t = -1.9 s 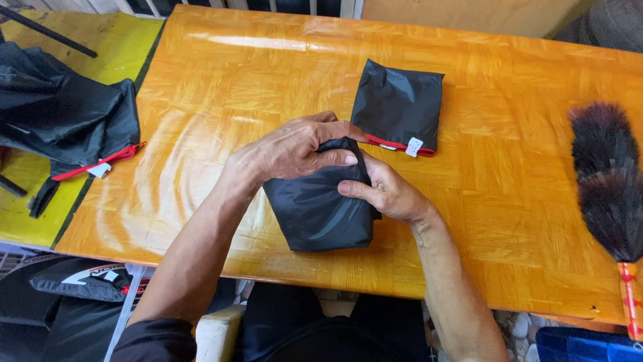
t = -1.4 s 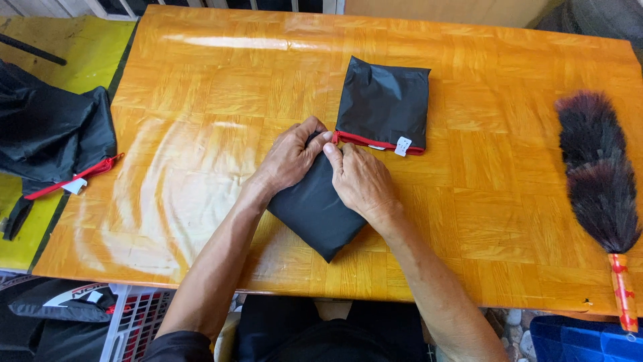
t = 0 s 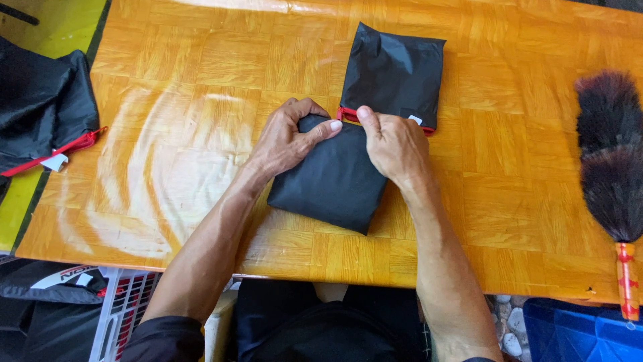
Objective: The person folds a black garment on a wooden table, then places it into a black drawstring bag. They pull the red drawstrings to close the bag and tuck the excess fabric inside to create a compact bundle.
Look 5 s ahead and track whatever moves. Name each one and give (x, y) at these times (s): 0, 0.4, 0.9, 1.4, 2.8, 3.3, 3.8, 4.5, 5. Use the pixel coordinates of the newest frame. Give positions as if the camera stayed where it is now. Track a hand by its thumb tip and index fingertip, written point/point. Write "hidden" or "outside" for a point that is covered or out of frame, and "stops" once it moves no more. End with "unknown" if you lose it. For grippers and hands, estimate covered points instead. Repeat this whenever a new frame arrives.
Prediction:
folded black garment: (330, 176) (315, 194) (312, 114) (341, 132) (323, 71) (397, 107) (369, 174) stops
left hand: (339, 126)/(329, 119) (343, 131)/(322, 153) (254, 69)/(270, 93) (327, 110)/(301, 120) (297, 79)/(285, 84) (376, 162)/(343, 139) (365, 144)/(351, 122) (392, 213)/(374, 134) (396, 220)/(378, 128)
right hand: (365, 106)/(367, 137) (344, 115)/(352, 145) (334, 122)/(343, 99) (373, 95)/(389, 88) (328, 113)/(345, 100) (434, 96)/(395, 102) (394, 90)/(397, 124) (388, 111)/(392, 126) (376, 130)/(385, 128)

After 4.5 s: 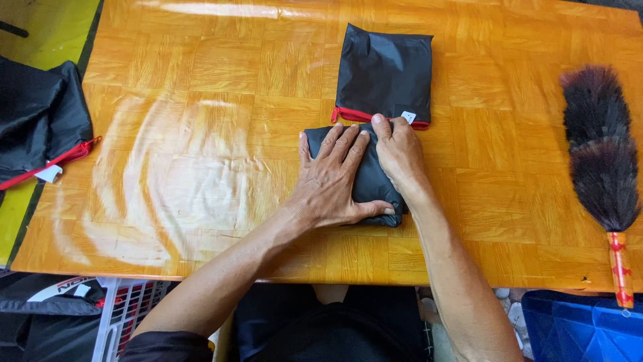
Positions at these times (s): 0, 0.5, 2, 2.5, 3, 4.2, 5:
folded black garment: (360, 176) (363, 173) (380, 161) (378, 162) (384, 156) (349, 151) (351, 148)
black pouch with red zipper: (385, 76) (385, 76) (357, 71) (345, 65) (351, 53) (320, 34) (307, 35)
left hand: (388, 211)/(367, 135) (392, 217)/(371, 128) (340, 106)/(330, 118) (334, 117)/(332, 118) (361, 110)/(353, 84) (332, 84)/(330, 50) (347, 96)/(350, 58)
right hand: (381, 112)/(385, 126) (369, 130)/(378, 128) (387, 133)/(399, 114) (384, 133)/(402, 113) (374, 121)/(393, 94) (347, 120)/(369, 80) (361, 98)/(391, 76)

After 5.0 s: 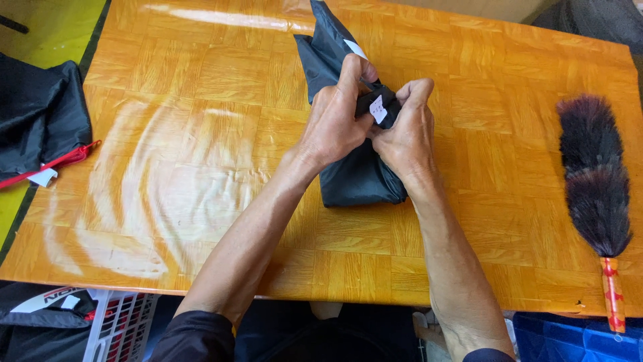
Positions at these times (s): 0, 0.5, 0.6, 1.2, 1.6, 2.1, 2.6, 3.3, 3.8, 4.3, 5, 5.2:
folded black garment: (360, 166) (359, 154) (361, 155) (355, 137) (358, 137) (370, 152) (373, 159) (369, 167) (371, 162) (361, 140) (366, 154) (371, 158)
black pouch with red zipper: (334, 60) (353, 50) (353, 51) (372, 47) (370, 49) (389, 57) (407, 64) (410, 74) (403, 65) (371, 49) (394, 69) (407, 74)
left hand: (361, 116)/(368, 81) (363, 105)/(362, 79) (363, 114)/(370, 80) (361, 97)/(337, 55) (347, 98)/(320, 58) (339, 119)/(323, 78) (355, 129)/(338, 103) (349, 149)/(354, 111) (370, 134)/(355, 90) (337, 70)/(334, 89) (360, 121)/(336, 73) (350, 119)/(352, 91)
right hand: (372, 118)/(404, 98) (358, 108)/(410, 88) (368, 112)/(413, 85) (369, 109)/(408, 88) (375, 107)/(407, 92) (393, 138)/(422, 105) (420, 134)/(426, 120) (407, 149)/(420, 118) (407, 135)/(418, 117) (383, 138)/(417, 87) (393, 138)/(420, 100) (406, 123)/(422, 104)

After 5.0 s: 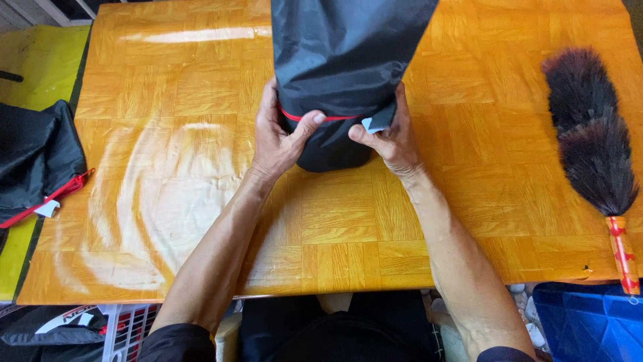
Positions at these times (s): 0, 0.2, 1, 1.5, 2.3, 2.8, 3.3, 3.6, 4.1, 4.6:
folded black garment: (332, 144) (339, 147) (345, 145) (346, 148) (354, 156) (341, 161) (343, 159) (340, 156) (323, 127) (324, 128)
black pouch with red zipper: (344, 55) (359, 58) (369, 56) (365, 59) (364, 62) (357, 69) (355, 73) (345, 63) (308, 55) (342, 59)
left hand: (319, 113)/(288, 69) (309, 112)/(308, 84) (337, 128)/(315, 91) (297, 107)/(317, 74) (343, 152)/(332, 97) (337, 141)/(319, 93) (334, 147)/(325, 118) (330, 122)/(313, 87) (272, 79)/(294, 87) (302, 85)/(317, 89)
right hand: (356, 125)/(377, 82) (368, 108)/(383, 86) (395, 119)/(404, 118) (398, 114)/(424, 57) (362, 123)/(389, 84) (365, 133)/(372, 107) (362, 136)/(368, 111) (361, 120)/(368, 101) (326, 141)/(361, 74) (306, 160)/(336, 87)

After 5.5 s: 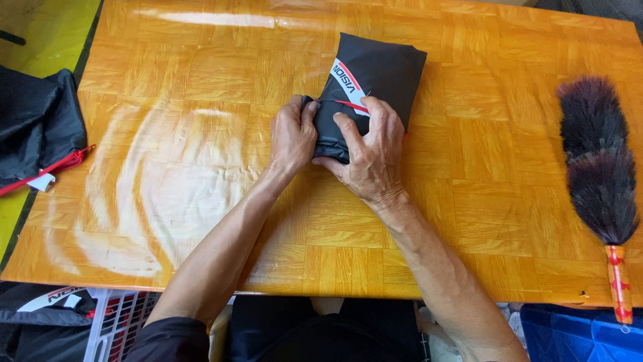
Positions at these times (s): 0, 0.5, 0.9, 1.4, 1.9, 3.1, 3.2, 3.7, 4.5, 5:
folded black garment: (332, 133) (334, 136) (333, 144) (360, 149) (353, 159) (347, 162) (347, 163) (345, 162) (345, 163) (355, 131)
black pouch with red zipper: (377, 78) (370, 82) (361, 83) (389, 58) (378, 79) (372, 95) (371, 97) (366, 101) (366, 106) (366, 76)
left hand: (312, 102)/(318, 106) (308, 102)/(312, 116) (289, 73)/(299, 91) (348, 114)/(318, 65) (356, 138)/(346, 97) (360, 129)/(343, 74) (358, 127)/(342, 79) (358, 130)/(345, 92) (362, 129)/(346, 92) (336, 91)/(309, 63)
right hand: (317, 158)/(337, 116) (327, 148)/(342, 119) (320, 157)/(332, 125) (381, 100)/(422, 73) (371, 126)/(416, 78) (376, 120)/(416, 71) (374, 121)/(412, 75) (368, 122)/(400, 84) (386, 120)/(396, 90) (389, 99)/(405, 91)

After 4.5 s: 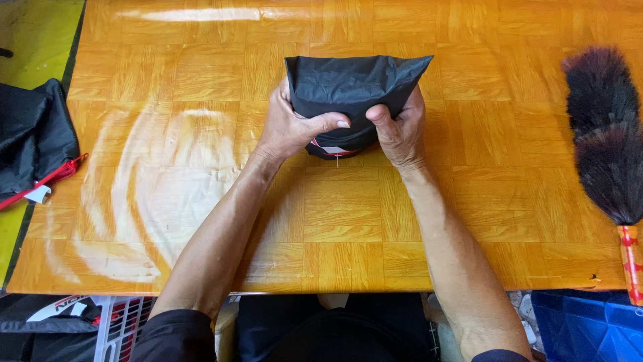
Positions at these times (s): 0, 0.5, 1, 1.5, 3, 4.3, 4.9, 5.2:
folded black garment: (334, 157) (343, 122) (337, 117) (339, 128) (342, 131) (344, 118) (351, 121) (352, 125)
black pouch with red zipper: (352, 96) (350, 63) (350, 65) (350, 72) (354, 78) (365, 62) (372, 69) (372, 71)
left hand: (348, 121)/(329, 82) (319, 82)/(290, 54) (319, 104)/(319, 88) (328, 114)/(317, 108) (332, 116)/(319, 108) (320, 101)/(310, 90) (337, 115)/(342, 103) (344, 114)/(343, 104)
right hand: (372, 109)/(382, 75) (377, 85)/(394, 76) (344, 116)/(360, 94) (353, 122)/(363, 113) (356, 128)/(382, 116) (354, 103)/(367, 65) (369, 101)/(368, 102) (363, 102)/(361, 103)

